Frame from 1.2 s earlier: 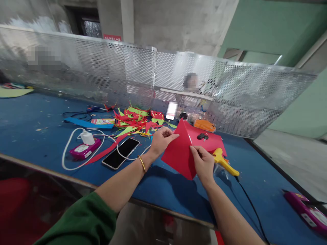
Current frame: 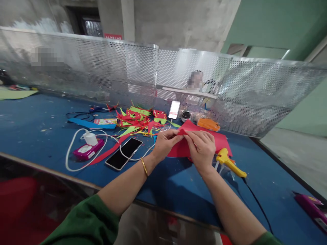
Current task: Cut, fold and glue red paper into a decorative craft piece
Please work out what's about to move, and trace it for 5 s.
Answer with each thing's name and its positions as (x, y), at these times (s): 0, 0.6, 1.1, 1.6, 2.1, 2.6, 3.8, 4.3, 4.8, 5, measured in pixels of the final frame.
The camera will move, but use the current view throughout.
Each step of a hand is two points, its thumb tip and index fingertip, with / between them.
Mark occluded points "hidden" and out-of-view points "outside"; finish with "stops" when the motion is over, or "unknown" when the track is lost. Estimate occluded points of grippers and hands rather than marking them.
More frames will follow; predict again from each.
creased red paper square: (179, 146) (182, 148) (185, 146) (189, 141) (188, 145) (190, 146) (186, 135) (175, 125) (190, 130) (194, 125)
left hand: (186, 136)/(183, 136) (186, 135)/(183, 135) (188, 136)/(185, 135) (189, 137)/(188, 138) (188, 140)/(188, 142) (188, 141)/(187, 142) (180, 129)/(173, 128) (177, 124)/(177, 131) (187, 137)/(185, 138) (185, 135)/(183, 136)
right hand: (186, 134)/(183, 132) (188, 137)/(185, 134) (192, 136)/(187, 137) (203, 132)/(198, 136) (201, 131)/(200, 133) (208, 129)/(204, 132) (192, 134)/(188, 137) (186, 135)/(187, 136) (188, 134)/(187, 139) (197, 129)/(196, 135)

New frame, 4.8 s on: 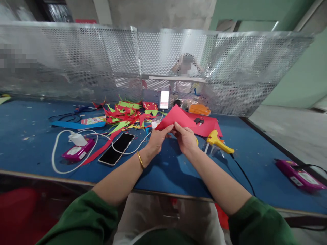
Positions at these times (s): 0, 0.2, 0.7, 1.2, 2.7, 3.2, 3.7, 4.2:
creased red paper square: (177, 118) (181, 112) (180, 106) (172, 113) (176, 132) (161, 135) (143, 155) (158, 140)
scissors with red and yellow handles: (188, 136) (188, 136) (188, 136) (188, 136) (188, 136) (188, 136) (186, 133) (203, 139)
left hand: (174, 125)/(174, 126) (173, 123)/(172, 125) (158, 113)/(159, 119) (147, 108)/(152, 105) (162, 116)/(155, 100) (167, 134)/(165, 130) (144, 148)/(141, 145) (156, 140)/(152, 136)
right hand: (175, 121)/(176, 127) (184, 116)/(184, 122) (187, 114)/(192, 118) (188, 116)/(186, 118) (182, 142)/(185, 124) (189, 119)/(188, 109) (178, 130)/(181, 128) (190, 138)/(194, 135)

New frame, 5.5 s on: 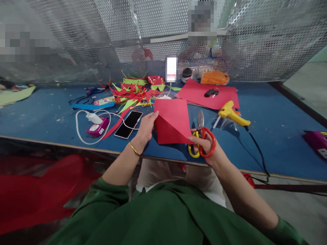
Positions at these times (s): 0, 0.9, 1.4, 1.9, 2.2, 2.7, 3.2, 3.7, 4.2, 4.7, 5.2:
creased red paper square: (172, 121) (164, 126) (165, 128) (168, 128) stops
scissors with red and yellow handles: (201, 134) (193, 136) (194, 140) (200, 142) (218, 169) (207, 172) (205, 170) (203, 169) stops
left hand: (161, 111)/(160, 115) (180, 136)/(180, 140) (179, 140)/(178, 143) (180, 144)/(179, 146) (179, 144)/(180, 147) (182, 144)/(181, 147) (183, 146)/(183, 148) stops
right hand: (188, 136)/(193, 131) (180, 135)/(186, 132) (181, 141)/(186, 136) (191, 140)/(190, 139) (221, 173)/(204, 164) (208, 177)/(192, 173) (206, 177)/(193, 171) (204, 176)/(191, 168) (202, 176)/(191, 173) (199, 175)/(188, 169) (198, 175)/(190, 172)

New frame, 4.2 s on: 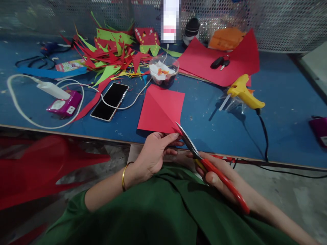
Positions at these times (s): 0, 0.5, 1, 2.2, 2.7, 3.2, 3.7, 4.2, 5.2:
creased red paper square: (161, 110) (161, 111) (163, 110) (162, 115) (162, 117) (162, 118) (163, 118) (161, 117) (164, 120)
scissors with red and yellow handles: (202, 162) (202, 162) (201, 162) (218, 157) (216, 157) (215, 159) (214, 159) (213, 160) (208, 157)
left hand: (180, 133)/(181, 135) (180, 134)/(182, 135) (180, 133)/(181, 136) (163, 114)/(161, 106) (164, 116)/(162, 108) (164, 117)/(162, 108) (165, 118)/(161, 108) (163, 118)/(161, 110) (165, 121)/(163, 113)
right hand: (207, 178)/(188, 165) (202, 176)/(185, 161) (199, 174)/(186, 163) (218, 176)/(205, 166) (220, 179)/(214, 172) (217, 174)/(207, 173) (215, 171)/(202, 170) (224, 183)/(205, 172) (208, 173)/(198, 167)

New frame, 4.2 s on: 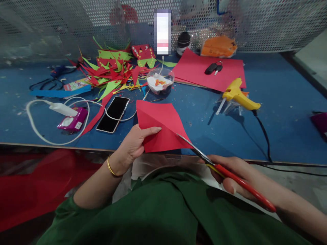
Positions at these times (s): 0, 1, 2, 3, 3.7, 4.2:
creased red paper square: (161, 127) (164, 129) (166, 128) (158, 110) stops
scissors with red and yellow handles: (214, 165) (209, 162) (205, 156) hidden (192, 126) (191, 127)
left hand: (163, 127)/(160, 119) (165, 130)/(162, 122) (166, 127)/(164, 121) (159, 107)/(157, 103) stops
right hand: (224, 189)/(208, 177) (209, 179)/(201, 173) (207, 172)/(201, 166) unknown

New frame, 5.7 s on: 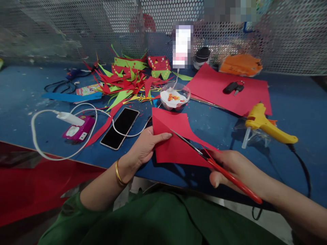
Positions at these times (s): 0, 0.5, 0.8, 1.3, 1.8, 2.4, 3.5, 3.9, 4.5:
creased red paper square: (175, 137) (175, 138) (175, 138) (177, 139) (176, 140) (176, 142) (177, 143) (178, 144) (179, 144)
left hand: (174, 134)/(173, 127) (174, 133)/(173, 127) (175, 134)/(173, 127) (177, 137)/(176, 130) (176, 137)/(175, 130) (171, 132)/(168, 126) (174, 136)/(172, 130) (173, 136)/(171, 130) (170, 131)/(165, 130)
right hand: (204, 179)/(218, 176) (198, 174)/(213, 176) (209, 180)/(220, 177) (198, 175)/(209, 173) (196, 173)/(206, 171) (199, 179)/(208, 170) (197, 174)/(208, 172) (197, 175)/(201, 169) (203, 176)/(215, 172)

